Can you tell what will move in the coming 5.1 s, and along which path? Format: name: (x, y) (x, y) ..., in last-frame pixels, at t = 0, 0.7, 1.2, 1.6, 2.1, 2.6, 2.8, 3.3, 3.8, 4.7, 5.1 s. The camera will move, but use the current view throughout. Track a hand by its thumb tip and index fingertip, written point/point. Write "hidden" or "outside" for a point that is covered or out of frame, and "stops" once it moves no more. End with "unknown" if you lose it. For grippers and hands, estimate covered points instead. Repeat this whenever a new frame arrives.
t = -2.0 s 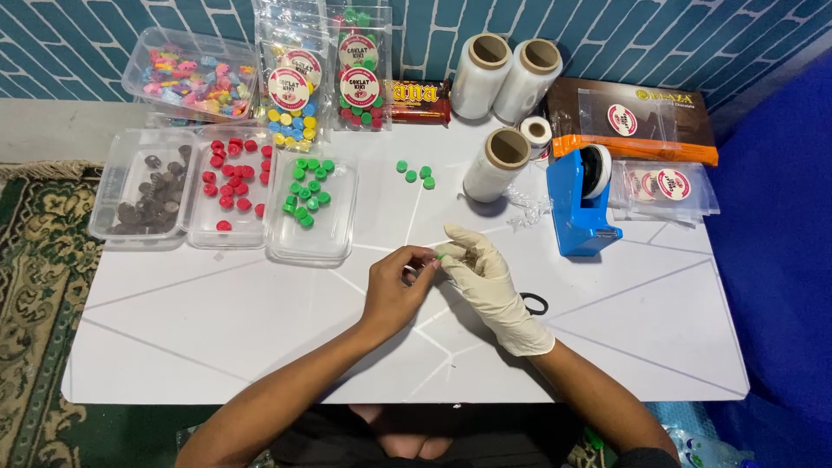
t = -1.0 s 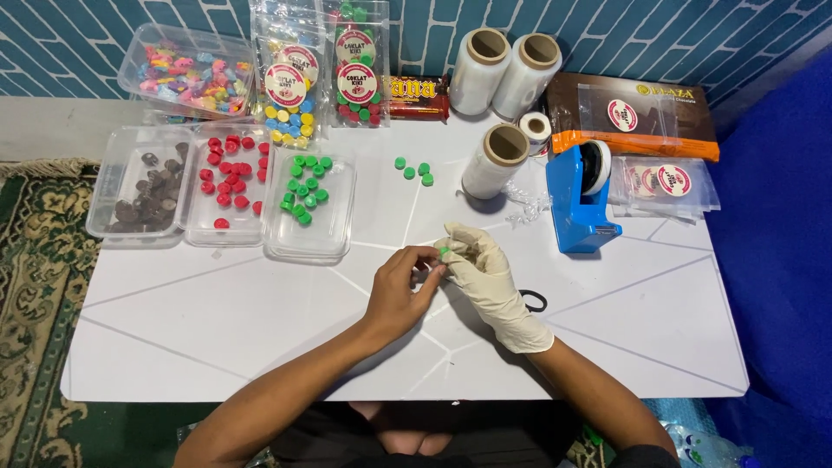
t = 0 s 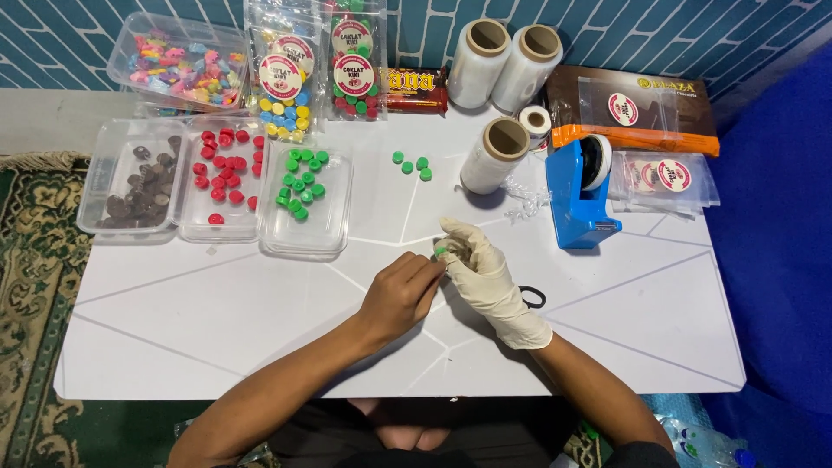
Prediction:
green candy in clear wrap: (441, 252) (432, 256) (439, 257) (444, 258) (444, 250) (448, 252) (450, 255) (452, 260) (449, 264) (444, 272) (444, 273)
left hand: (438, 273)/(444, 270) (419, 254)/(424, 253) (424, 249)/(427, 243) (431, 263)/(439, 253) (438, 271)/(437, 242) (444, 266)/(441, 240) (445, 265)/(453, 247) (429, 266)/(436, 260) (432, 268)/(442, 256) (437, 274)/(429, 281) (428, 270)/(425, 292)
right hand: (439, 252)/(444, 223) (440, 253)/(447, 226) (428, 271)/(429, 239) (444, 252)/(442, 235) (447, 251)/(448, 232) (448, 244)/(449, 249) (449, 251)/(448, 251) (449, 244)/(451, 250) (445, 265)/(454, 239) (454, 251)/(445, 254) (436, 271)/(436, 265)

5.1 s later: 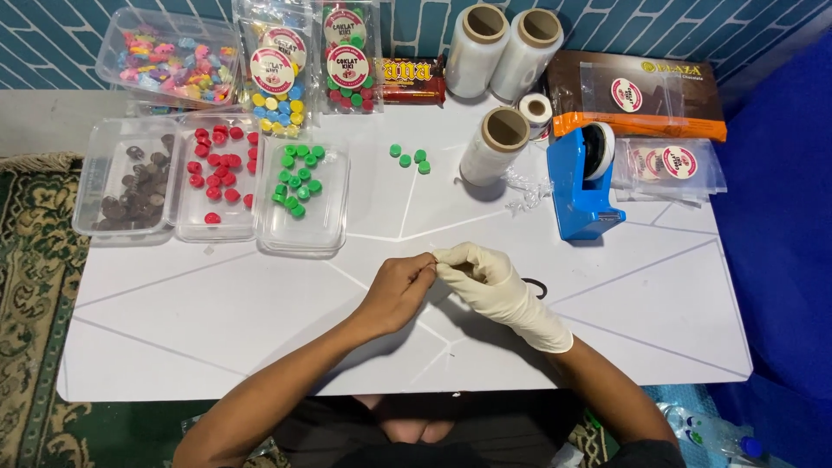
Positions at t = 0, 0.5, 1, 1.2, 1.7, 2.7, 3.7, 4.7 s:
right hand: (437, 266)/(436, 260) (447, 250)/(442, 246) (438, 271)/(433, 253) (446, 252)/(436, 259) (440, 270)/(438, 239) (439, 256)/(437, 255) (445, 253)/(435, 249) (435, 253)/(428, 246)

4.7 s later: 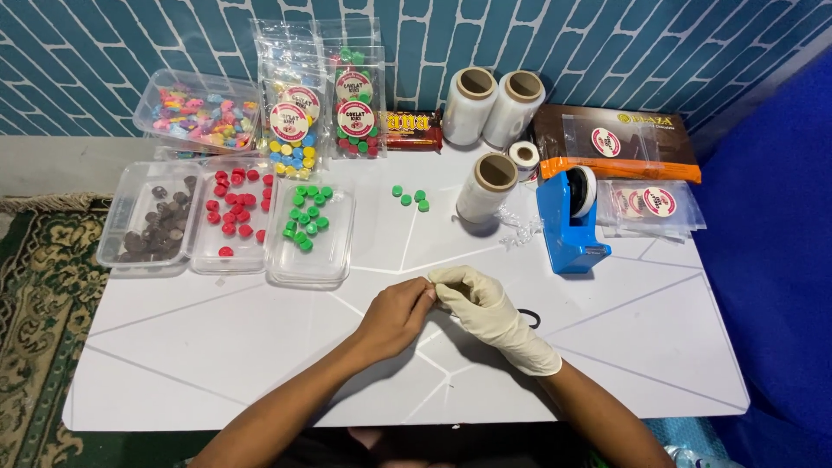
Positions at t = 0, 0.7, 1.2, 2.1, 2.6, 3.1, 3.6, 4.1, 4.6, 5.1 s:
right hand: (434, 284)/(428, 278) (441, 277)/(435, 270) (430, 301)/(427, 289) (441, 279)/(435, 282) (434, 293)/(435, 277) (433, 300)/(430, 287) (443, 280)/(438, 283) (435, 305)/(433, 301) (433, 299)/(440, 290) (435, 301)/(437, 292)

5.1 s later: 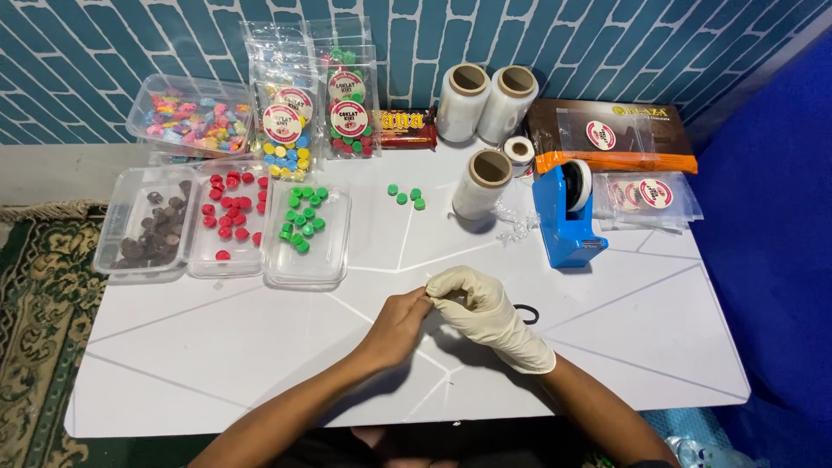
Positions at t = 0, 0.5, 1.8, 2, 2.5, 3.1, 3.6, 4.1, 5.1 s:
green candy in clear wrap: hidden (436, 295) (435, 290) (435, 293) (434, 291) (426, 287) (421, 278) (415, 268) (407, 259)
black-handled scissors: (525, 313) (525, 313) (525, 313) (525, 313) (525, 313) (525, 313) (525, 313) (485, 315) (489, 312)
left hand: (432, 293)/(436, 316) (429, 298)/(424, 313) (428, 292)/(426, 306) (430, 291)/(428, 308) (431, 289)/(425, 306) (422, 289)/(417, 308) (424, 292)/(423, 309) (411, 273)/(409, 291) (398, 264)/(408, 282)
right hand: (433, 299)/(434, 290) (442, 280)/(430, 279) (437, 283)/(430, 282) (438, 285)/(431, 285) (437, 286)/(429, 285) (425, 289)/(423, 276) (426, 289)/(421, 275) (493, 331)/(498, 307) (510, 332)/(502, 296)

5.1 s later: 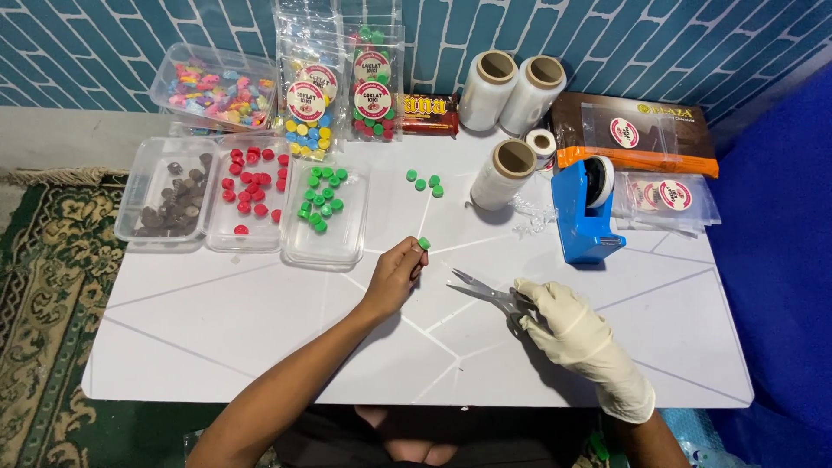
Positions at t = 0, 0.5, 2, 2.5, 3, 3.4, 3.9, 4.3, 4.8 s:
green candy in clear wrap: (424, 243) (420, 239) (436, 243) (433, 243) (450, 231) stops
black-handled scissors: (502, 300) (463, 268) (455, 284) (454, 286) (485, 262) stops
left hand: (416, 246)/(424, 265) (413, 244)/(423, 263) (435, 251)/(435, 267) (432, 251)/(433, 266) (413, 245)/(419, 263) (427, 256)/(437, 251) (445, 275)/(443, 270) (443, 270)/(443, 264) (442, 273)/(446, 274)
right hand: (521, 321)/(515, 286) (475, 289)/(472, 257) (461, 304)/(463, 290) (459, 305)/(464, 291) (489, 277)/(495, 262) (504, 275)/(503, 265) (456, 278)/(458, 260) (490, 230)/(494, 230) (495, 223)/(499, 209)

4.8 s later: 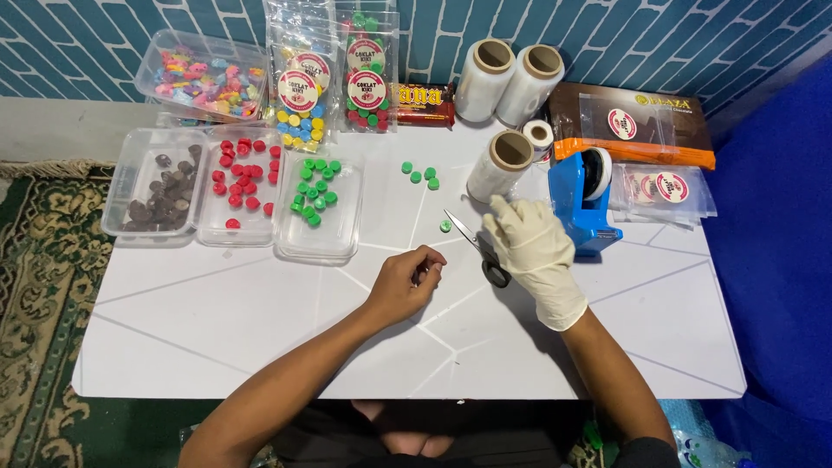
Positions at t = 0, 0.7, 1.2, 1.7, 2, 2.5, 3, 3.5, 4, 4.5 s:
green candy in clear wrap: (445, 226) (450, 235) (446, 256) (437, 248) stops
left hand: (437, 268)/(441, 268) (425, 252)/(429, 247) (436, 255)/(445, 253) (431, 250)/(437, 239) (432, 251)/(436, 240) (432, 250)/(436, 240) (432, 251)/(436, 240) (433, 252)/(437, 242) (433, 253)/(437, 242) (440, 258)/(437, 245)
right hand: (491, 217)/(495, 203) (448, 241)/(452, 227) (442, 259)/(443, 241) (520, 214)/(527, 197) (627, 206)/(628, 209) (599, 212)/(608, 215) (606, 211)/(611, 215) (614, 231)/(613, 237) (588, 247)/(592, 256) (481, 234)/(482, 238)

